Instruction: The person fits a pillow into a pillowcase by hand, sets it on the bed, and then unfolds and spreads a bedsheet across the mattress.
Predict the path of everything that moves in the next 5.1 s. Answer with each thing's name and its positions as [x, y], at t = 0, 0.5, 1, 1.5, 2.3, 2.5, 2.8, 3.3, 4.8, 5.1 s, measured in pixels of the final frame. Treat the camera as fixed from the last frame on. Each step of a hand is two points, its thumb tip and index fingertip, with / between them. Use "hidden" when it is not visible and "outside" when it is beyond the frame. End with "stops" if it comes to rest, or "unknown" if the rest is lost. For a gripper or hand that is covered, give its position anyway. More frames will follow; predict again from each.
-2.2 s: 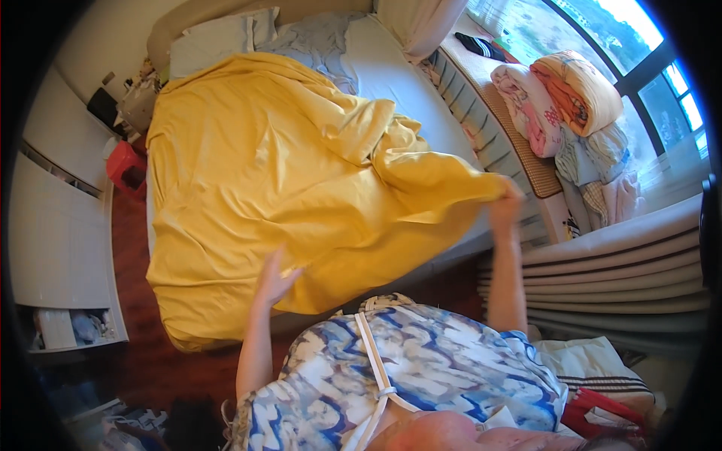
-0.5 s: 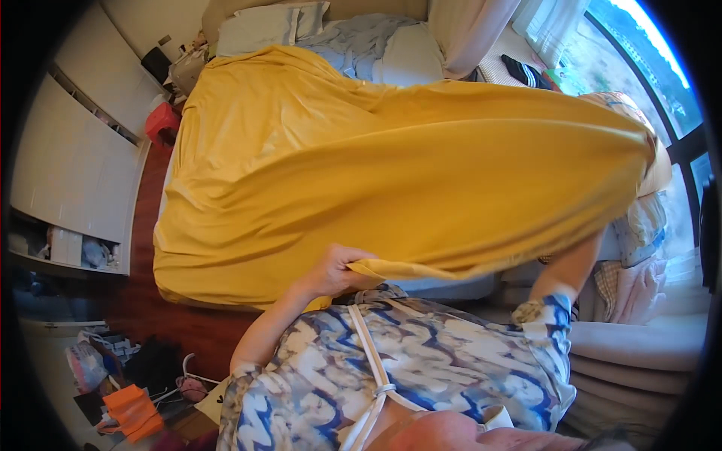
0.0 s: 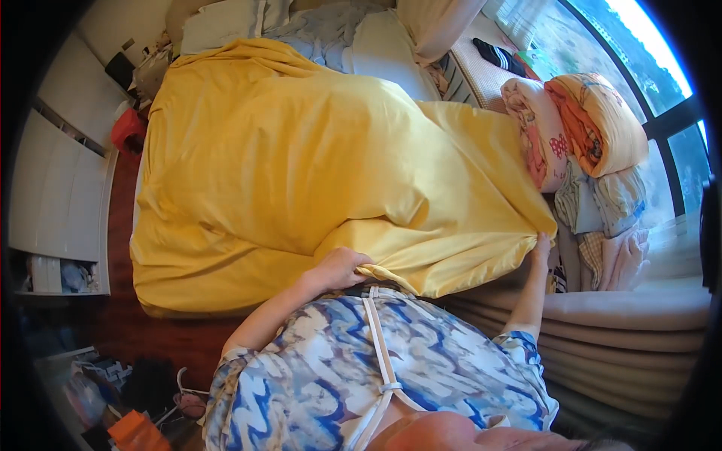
yellow bedsheet: [322, 180] [301, 184] [311, 181] [275, 188] [272, 214] [281, 214] [280, 208] [242, 204] [156, 216] [192, 200]
left hand: [365, 274]/[372, 265] [302, 295]/[305, 290] [272, 281]/[273, 279] [357, 269]/[357, 259] [283, 352]/[272, 350] [261, 366]/[261, 364] [218, 369]/[217, 365] [244, 306]/[243, 300] [100, 323]/[95, 317] [144, 338]/[143, 336]
right hand: [533, 239]/[537, 233] [504, 237]/[506, 233] [499, 237]/[501, 224] [372, 262]/[366, 255] [443, 270]/[438, 269] [434, 270]/[428, 270] [424, 260]/[421, 258] [304, 288]/[289, 255] [258, 290]/[261, 290] [248, 305]/[248, 298]

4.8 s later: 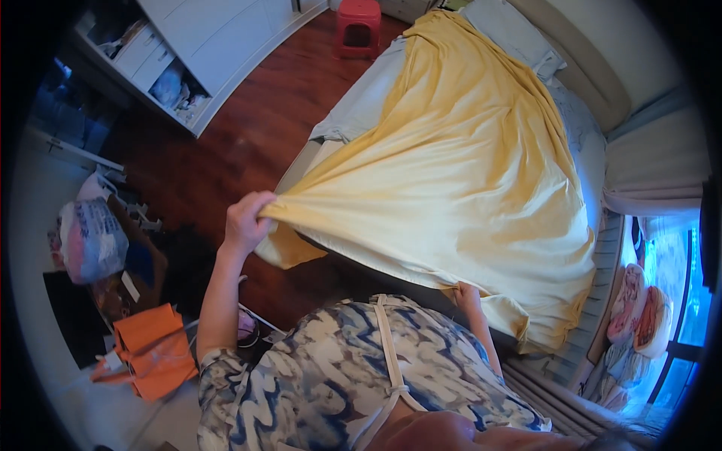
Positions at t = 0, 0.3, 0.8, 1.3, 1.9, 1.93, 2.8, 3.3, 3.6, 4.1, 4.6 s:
yellow bedsheet: [468, 180] [464, 179] [458, 165] [409, 131] [392, 142] [390, 140] [449, 165] stops
left hand: [268, 208]/[271, 196] [282, 249]/[280, 245] [302, 217]/[302, 203] [297, 165]/[307, 156] [229, 189]/[234, 186] [232, 190]/[237, 187] [194, 133]/[198, 132] [203, 98]/[209, 99] [223, 74]/[229, 75] [252, 47]/[254, 49] [299, 15]/[300, 18]
right hand: [454, 289]/[455, 290] [418, 288]/[417, 280] [303, 221]/[302, 216] [324, 209]/[321, 199] [322, 238]/[321, 232] [322, 235]/[322, 230] [249, 153]/[255, 156] [261, 141]/[264, 144] [283, 121]/[283, 127] [316, 68]/[317, 72] [319, 81]/[317, 86]

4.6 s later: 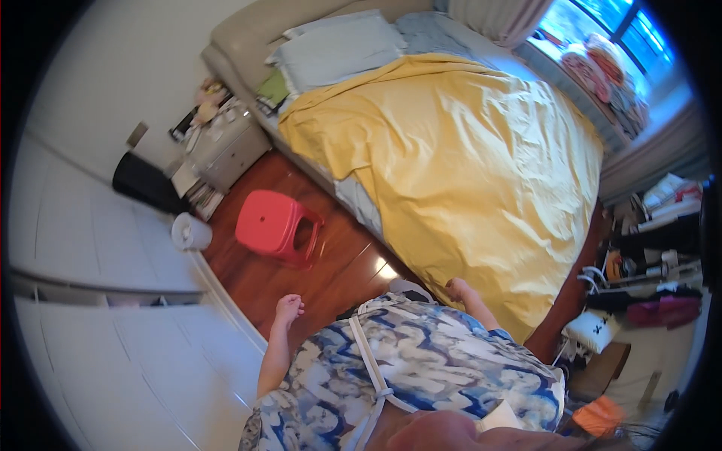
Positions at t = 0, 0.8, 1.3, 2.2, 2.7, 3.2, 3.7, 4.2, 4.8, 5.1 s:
yellow bedsheet: [457, 169] [457, 169] [430, 126] [463, 95] [501, 141] [499, 136] [490, 115] [492, 113] [495, 132] [480, 103]
left hand: [299, 298]/[301, 297] [291, 177]/[288, 171] [294, 129]/[284, 118] [357, 110]/[354, 114] [421, 121]/[422, 116] [453, 69]/[459, 74] [342, 45]/[350, 45] [425, 100]/[434, 94] [392, 157]/[404, 157] [397, 117]/[401, 117]
right hand: [446, 288]/[445, 291] [392, 191]/[392, 196] [375, 205]/[375, 208] [366, 103]/[362, 108] [372, 134]/[374, 137] [410, 156]/[409, 159] [412, 131]/[413, 136] [440, 175]/[440, 173] [461, 138]/[459, 143] [524, 89]/[524, 85]

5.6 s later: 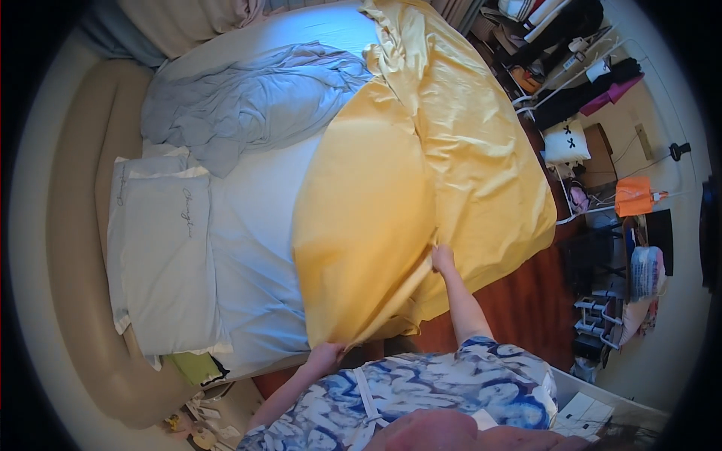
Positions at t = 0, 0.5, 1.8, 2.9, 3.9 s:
yellow bedsheet: [417, 180] [423, 178] [434, 188] [449, 175] [478, 172]
left hand: [345, 352]/[344, 351] [338, 335]/[337, 332] [397, 349]/[394, 349] [385, 354]/[382, 356] [394, 341]/[393, 336]
right hand: [432, 246]/[432, 255] [463, 254]/[458, 258] [454, 184]/[454, 184] [526, 197]/[524, 195] [524, 100]/[521, 101]

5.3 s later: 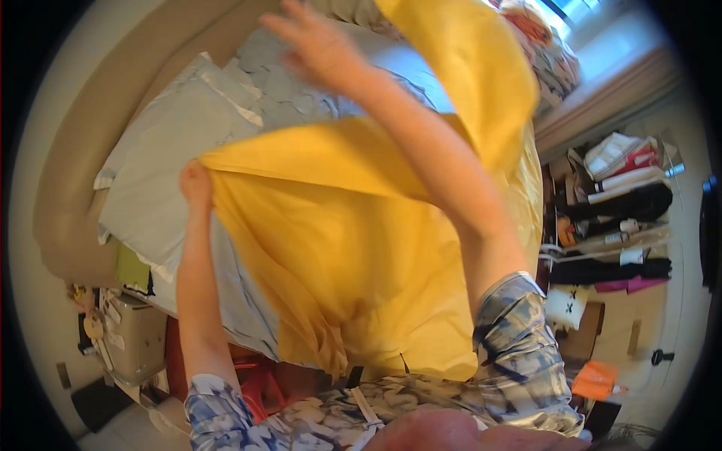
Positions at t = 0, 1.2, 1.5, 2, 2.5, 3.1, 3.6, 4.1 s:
yellow bedsheet: [384, 220] [385, 233] [379, 249] [390, 273] [395, 269] [379, 253] [358, 255] [350, 260]
left hand: [196, 163]/[200, 172] [269, 328]/[265, 338] [283, 321]/[279, 327] [199, 329]/[199, 322] [120, 268]/[118, 274] [48, 248]/[52, 251] [69, 241]/[74, 245] [116, 265]/[117, 268]
right hand: [285, 52]/[268, 23] [387, 382]/[388, 371] [389, 383]/[391, 374] [411, 394]/[411, 385] [374, 393]/[380, 382] [313, 355]/[316, 351] [324, 368]/[327, 361] [338, 374]/[342, 371]

